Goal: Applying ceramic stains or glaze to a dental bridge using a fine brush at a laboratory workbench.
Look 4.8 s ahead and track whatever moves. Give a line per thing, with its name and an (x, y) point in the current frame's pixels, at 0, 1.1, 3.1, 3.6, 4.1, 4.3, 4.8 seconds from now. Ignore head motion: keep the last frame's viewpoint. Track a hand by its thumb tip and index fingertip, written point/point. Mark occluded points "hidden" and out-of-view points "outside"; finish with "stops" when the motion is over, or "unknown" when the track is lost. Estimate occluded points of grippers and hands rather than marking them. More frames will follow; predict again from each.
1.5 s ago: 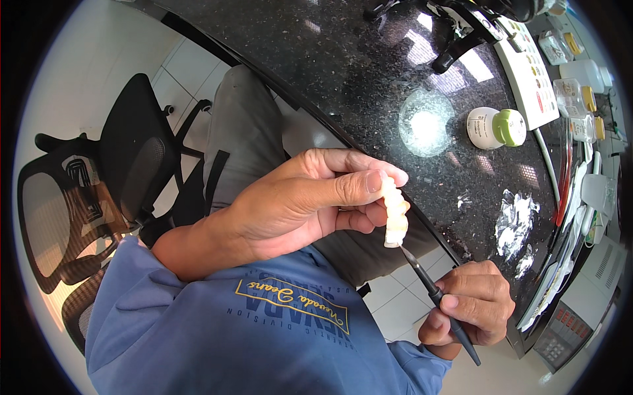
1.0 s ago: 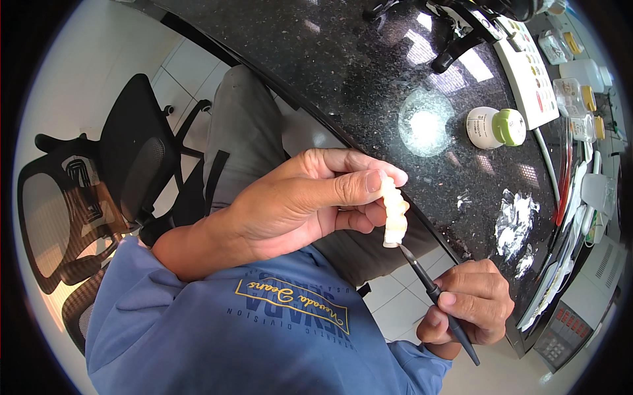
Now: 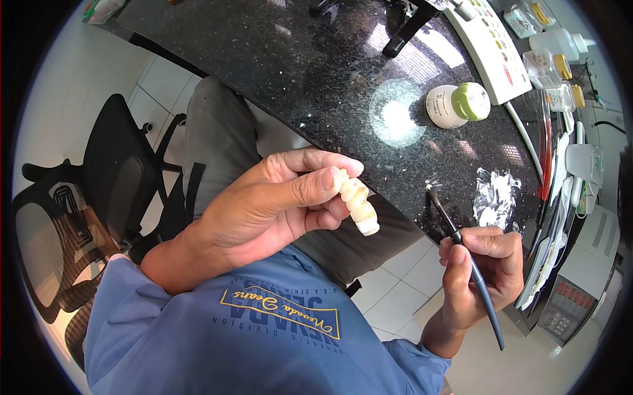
dark-handled fine brush: (469, 263) (451, 285) (436, 287) stops
right hand: (450, 246)/(472, 242) (429, 289)/(453, 284) (413, 284)/(439, 279) (411, 285)/(438, 278) (413, 283)/(440, 278) (412, 285)/(438, 277) (409, 286)/(439, 280)

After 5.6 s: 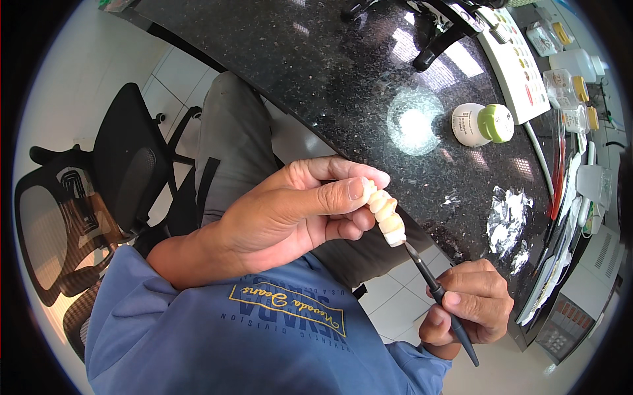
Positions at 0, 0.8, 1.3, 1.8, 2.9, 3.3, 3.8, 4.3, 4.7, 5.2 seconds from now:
ivory ceramic dental bridge: (385, 210) (384, 205) (384, 207) (381, 208) (371, 217) (384, 219) stops
dark-handled fine brush: (442, 300) (431, 302) (431, 300) (502, 295) (481, 278) (481, 291) (440, 307) stops
left hand: (353, 186)/(381, 178) (350, 169)/(380, 175) (349, 171)/(379, 176) (347, 172)/(383, 176) (354, 172)/(390, 189) (360, 177)/(393, 189) (359, 179)/(392, 190) stops
right hand: (418, 298)/(453, 295) (414, 309)/(436, 306) (404, 299)/(436, 301) (484, 290)/(515, 276) (466, 260)/(485, 258) (468, 296)/(491, 284) (418, 315)/(443, 305) (417, 311)/(439, 303) (411, 314)/(439, 302) (408, 314)/(440, 302)

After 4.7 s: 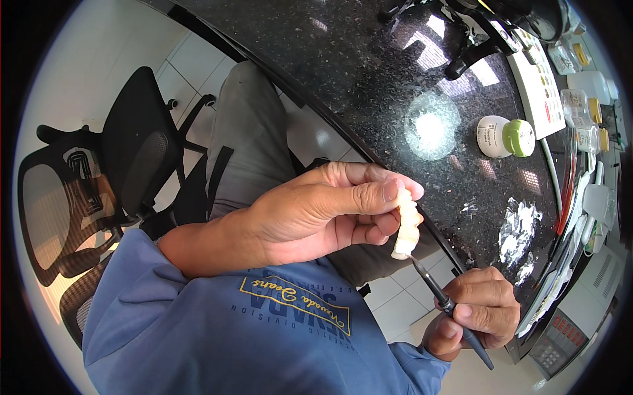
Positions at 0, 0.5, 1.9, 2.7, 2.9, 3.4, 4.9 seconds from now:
ivory ceramic dental bridge: (408, 221) (408, 222) (411, 224) (411, 224) (411, 224) (411, 224) (373, 196)
dark-handled fine brush: (451, 310) (450, 311) (453, 312) (452, 312) (452, 312) (454, 312) (603, 275)
left hand: (386, 182)/(416, 193) (387, 184)/(415, 194) (390, 190)/(413, 191) (391, 190)/(414, 192) (390, 191)/(413, 193) (390, 191)/(413, 193) (363, 163)/(385, 167)
right hand: (423, 316)/(452, 306) (420, 316)/(453, 306) (438, 314)/(455, 306) (434, 315)/(453, 306) (434, 315)/(453, 307) (437, 314)/(454, 306) (606, 255)/(604, 256)

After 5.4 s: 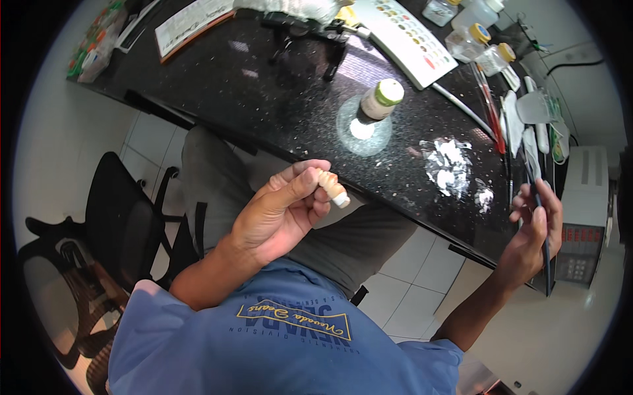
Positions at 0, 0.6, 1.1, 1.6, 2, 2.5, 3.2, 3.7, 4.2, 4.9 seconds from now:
dark-handled fine brush: (541, 219) (442, 211) (441, 211) (441, 212) (424, 237) (413, 241) stops
left hand: (304, 168)/(320, 164) (310, 178)/(327, 173) (307, 181)/(326, 174) (306, 179)/(326, 174) (312, 181)/(327, 171) stops
right hand: (538, 206)/(536, 186) (421, 198)/(434, 192) (421, 199)/(434, 191) (420, 205)/(433, 195) (410, 246)/(425, 232) (397, 242)/(414, 229) stops

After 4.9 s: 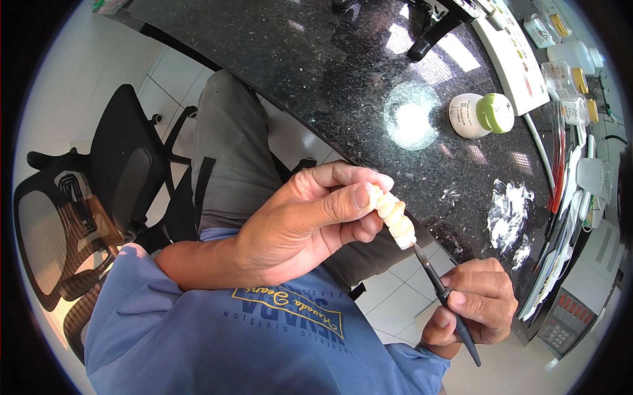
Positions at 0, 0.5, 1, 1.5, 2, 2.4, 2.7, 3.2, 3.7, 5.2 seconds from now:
dark-handled fine brush: (448, 302) (449, 303) (493, 292) (471, 300) stops
right hand: (429, 293)/(458, 292) (431, 292)/(457, 294) (465, 302)/(495, 281) (449, 291)/(475, 292) (447, 291)/(469, 291) (444, 290)/(470, 290) (445, 293)/(469, 289) stops

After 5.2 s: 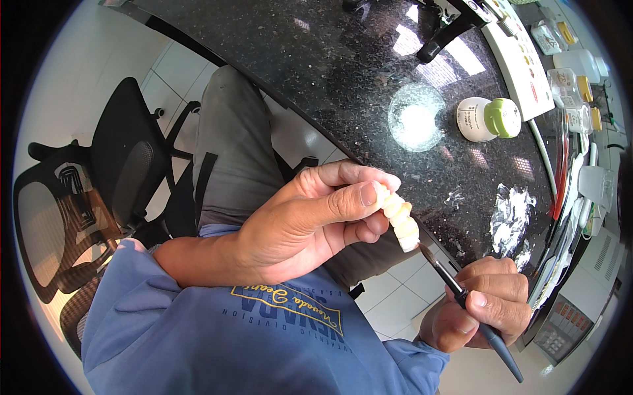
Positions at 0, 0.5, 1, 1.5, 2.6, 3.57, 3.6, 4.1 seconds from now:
dark-handled fine brush: (468, 304) (467, 306) (466, 307) (466, 307) (469, 305) (462, 307) (458, 307) (445, 307)
right hand: (449, 298)/(472, 293) (449, 300)/(470, 294) (444, 302)/(469, 296) (443, 304)/(469, 296) (446, 300)/(472, 295) (439, 326)/(475, 303) (434, 324)/(470, 302) (436, 306)/(451, 302)

